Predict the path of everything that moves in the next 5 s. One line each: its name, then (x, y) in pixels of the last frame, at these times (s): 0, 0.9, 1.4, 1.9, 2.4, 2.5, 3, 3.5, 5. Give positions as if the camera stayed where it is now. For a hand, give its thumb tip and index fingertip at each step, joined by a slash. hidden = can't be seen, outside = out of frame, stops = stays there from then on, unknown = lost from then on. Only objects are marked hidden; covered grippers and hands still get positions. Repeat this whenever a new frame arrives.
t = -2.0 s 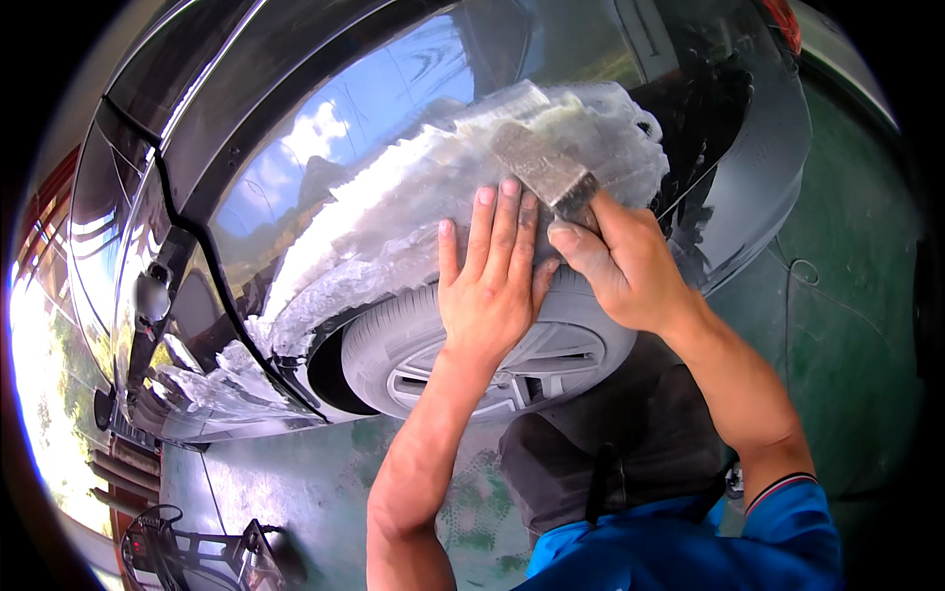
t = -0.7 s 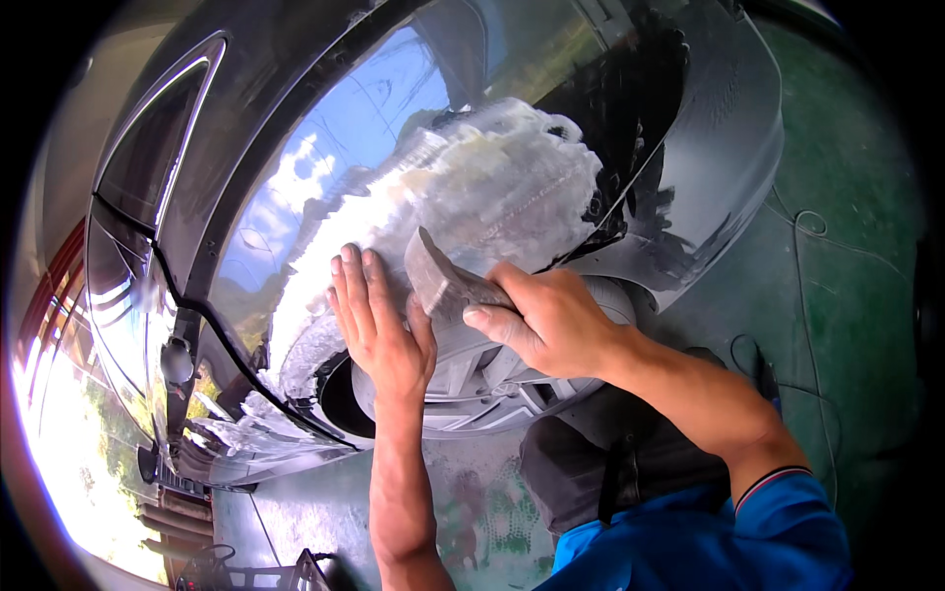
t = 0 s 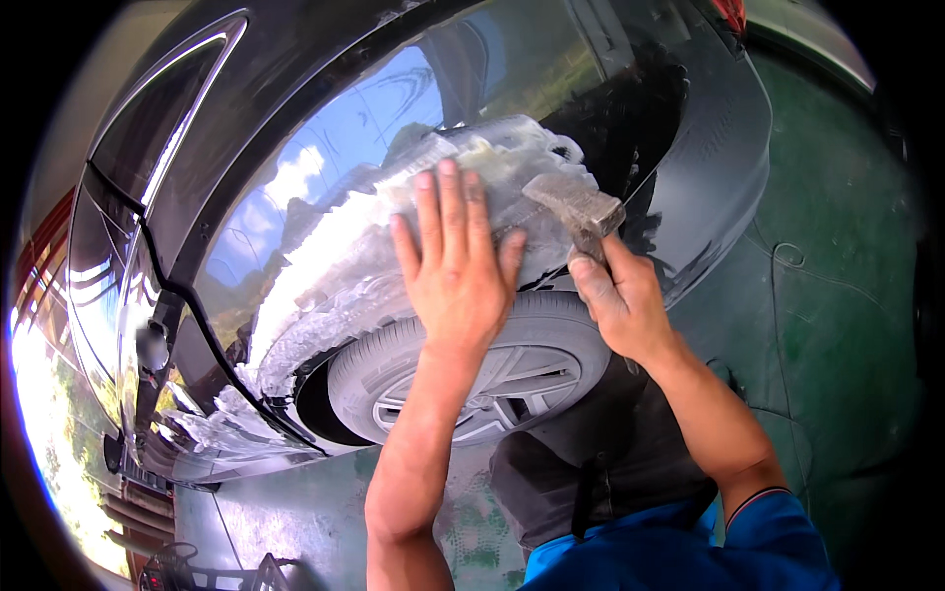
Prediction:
metal body hammer with chisel-shaped head: (588, 236) (542, 210) (557, 240) (543, 228) (513, 226) (525, 225) (506, 245) (477, 216) (456, 278)
left hand: (510, 234)/(464, 176) (547, 286)/(518, 235) (545, 291)/(520, 237) (503, 281)/(463, 229) (453, 285)/(405, 237) (436, 287)/(386, 242) (430, 291)/(381, 247) (444, 301)/(396, 259) (376, 305)/(320, 273)
right hand: (569, 265)/(575, 268) (530, 235)/(548, 222) (538, 261)/(555, 244) (526, 256)/(539, 243) (500, 258)/(511, 249) (501, 266)/(512, 259) (488, 281)/(501, 272) (448, 260)/(467, 254) (437, 308)/(460, 289)

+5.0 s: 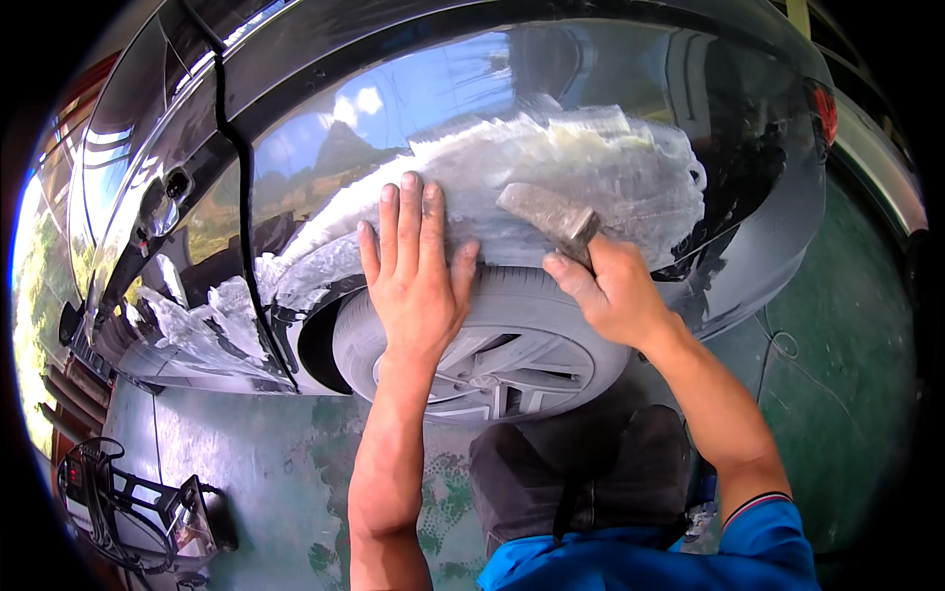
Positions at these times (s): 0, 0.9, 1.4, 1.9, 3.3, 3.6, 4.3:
metal body hammer with chisel-shaped head: (573, 245) (478, 248) (656, 308) (682, 291) (596, 223) (527, 165) (493, 196)
left hand: (463, 244)/(424, 185) (435, 236)/(389, 180) (564, 127)/(487, 58) (397, 187)/(339, 121) (422, 223)/(357, 170) unknown
right hand: (550, 267)/(566, 258) (492, 271)/(520, 260) (637, 322)/(636, 321) (668, 308)/(653, 314) (592, 250)/(588, 255) (517, 199)/(535, 200) (472, 234)/(506, 234)

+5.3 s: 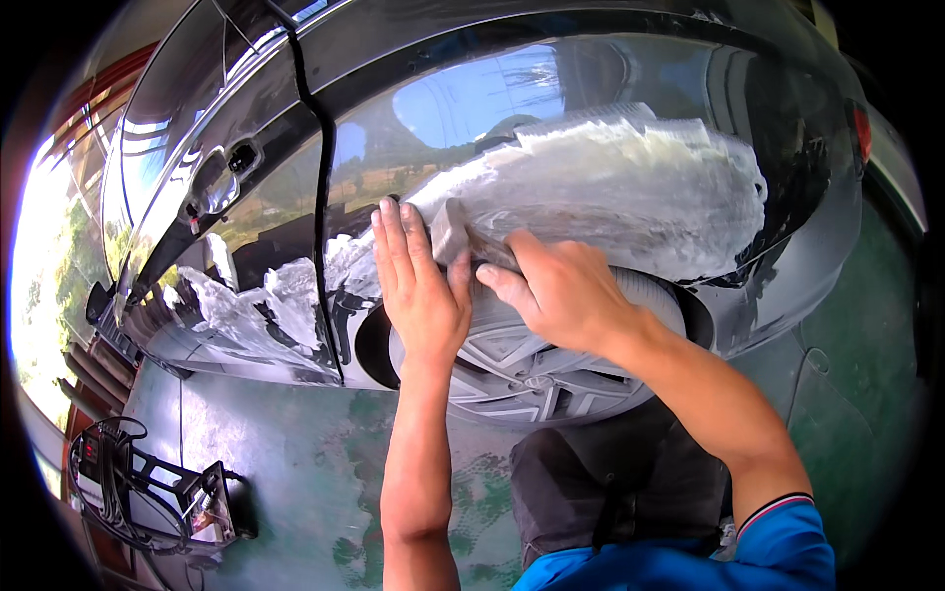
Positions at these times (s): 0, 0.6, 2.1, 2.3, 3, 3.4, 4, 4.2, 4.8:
metal body hammer with chisel-shaped head: (481, 248) (468, 265) (499, 252) (514, 227) (710, 317) (837, 333) (769, 415) (633, 349) (570, 288)
left hand: (458, 256)/(408, 205) (448, 260)/(425, 211) (447, 262)/(400, 213) (449, 253)/(391, 211) (692, 234)/(734, 168) (512, 200)/(559, 220) (472, 243)/(518, 246) (465, 249)/(526, 240) (448, 229)/(520, 217)
right hand: (488, 282)/(514, 264) (481, 289)/(515, 278) (508, 285)/(534, 277) (523, 260)/(550, 260) (693, 335)/(684, 338) (839, 319)/(818, 339) (752, 400)/(712, 415) (578, 333)/(547, 361) (511, 271)/(502, 317)

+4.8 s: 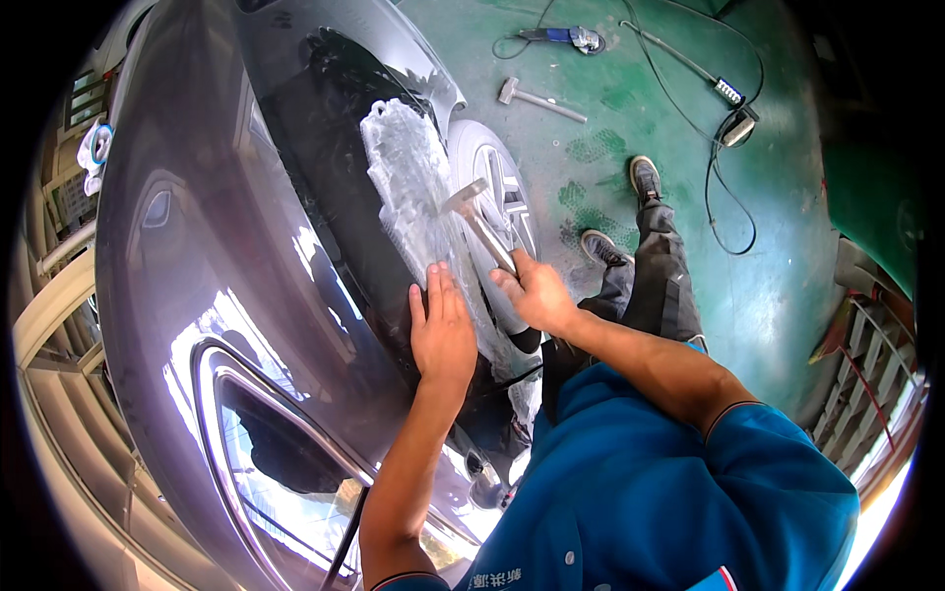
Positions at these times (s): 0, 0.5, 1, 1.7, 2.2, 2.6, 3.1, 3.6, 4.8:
metal body hammer with chisel-shaped head: (487, 238) (475, 244) (539, 190) (473, 193) (451, 193) (449, 199) (449, 196) (444, 195) (450, 183)
left hand: (465, 318)/(448, 278) (467, 317)/(448, 276) (431, 219)/(404, 171) (437, 246)/(415, 198) (439, 271)/(413, 222) unknown
right hand: (494, 274)/(513, 270) (489, 279)/(509, 274) (540, 222)/(554, 232) (481, 223)/(502, 229) (465, 231)/(487, 231) (467, 232)/(489, 230) (466, 229)/(487, 227) (463, 229)/(485, 225) (466, 219)/(489, 219)

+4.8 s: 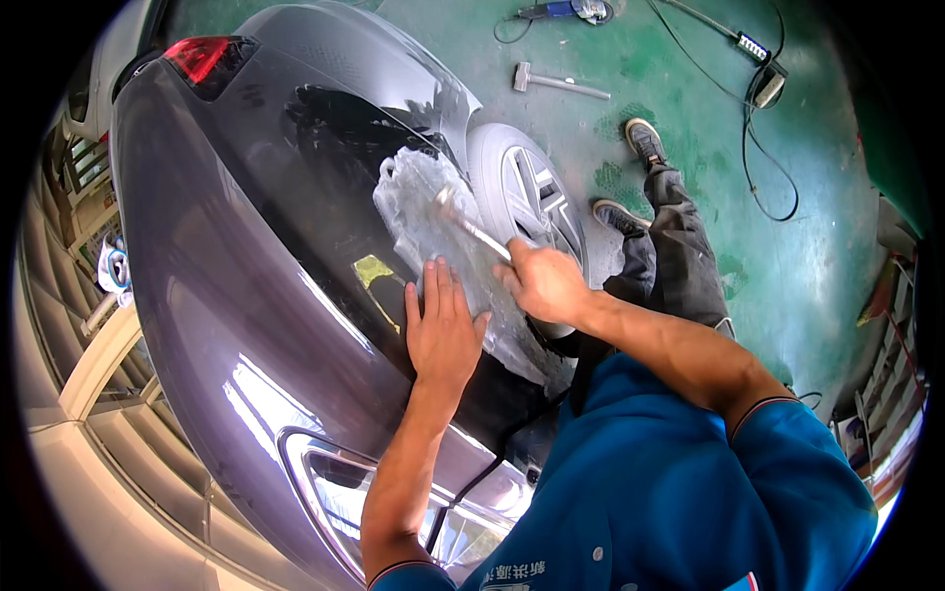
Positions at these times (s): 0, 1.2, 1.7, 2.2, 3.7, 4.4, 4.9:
metal body hammer with chisel-shaped head: (478, 232) (466, 217) (480, 210) (454, 213) (467, 228) (480, 261) (487, 266)
left hand: (485, 318)/(453, 276) (486, 316)/(454, 274) (449, 281)/(415, 237) (460, 296)/(428, 252) (492, 336)/(461, 292) (501, 341)/(472, 298) unknown
right hand: (500, 270)/(523, 263) (485, 255)/(509, 248) (496, 247)/(517, 243) (470, 245)/(495, 238) (483, 267)/(509, 261) (499, 292)/(523, 279) (510, 297)/(529, 284)

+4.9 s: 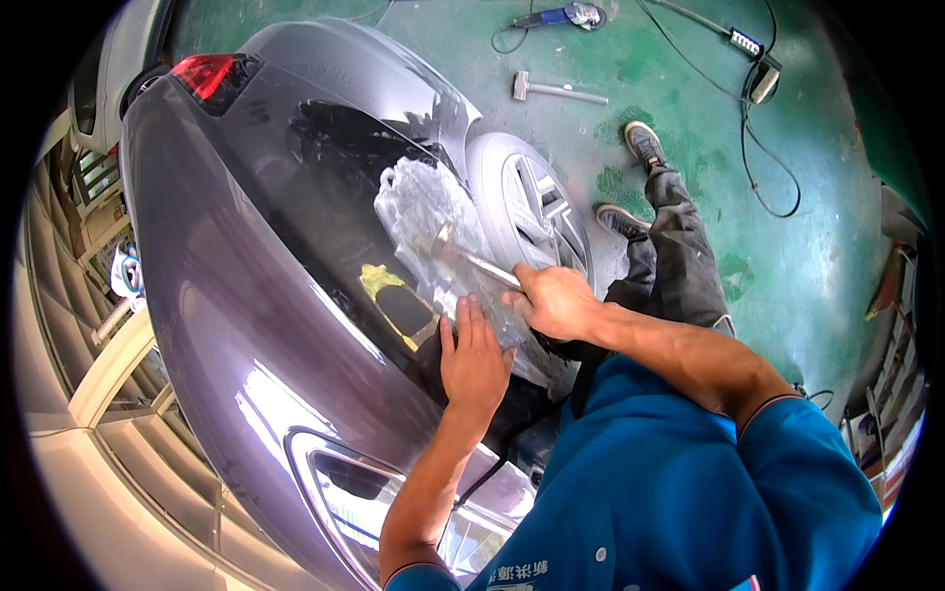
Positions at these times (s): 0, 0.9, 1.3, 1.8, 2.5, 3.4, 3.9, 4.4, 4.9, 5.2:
metal body hammer with chisel-shaped head: (486, 266) (490, 260) (491, 259) (481, 267) (485, 261) (507, 197) (474, 217) (457, 201) (470, 177) (520, 157)
right hand: (509, 296)/(527, 282) (508, 292)/(531, 278) (510, 290)/(532, 277) (504, 301)/(525, 286) (503, 286)/(525, 275) (515, 236)/(537, 238) (489, 261)/(512, 254) (476, 245)/(499, 238) (488, 211)/(507, 209) (526, 185)/(548, 189)

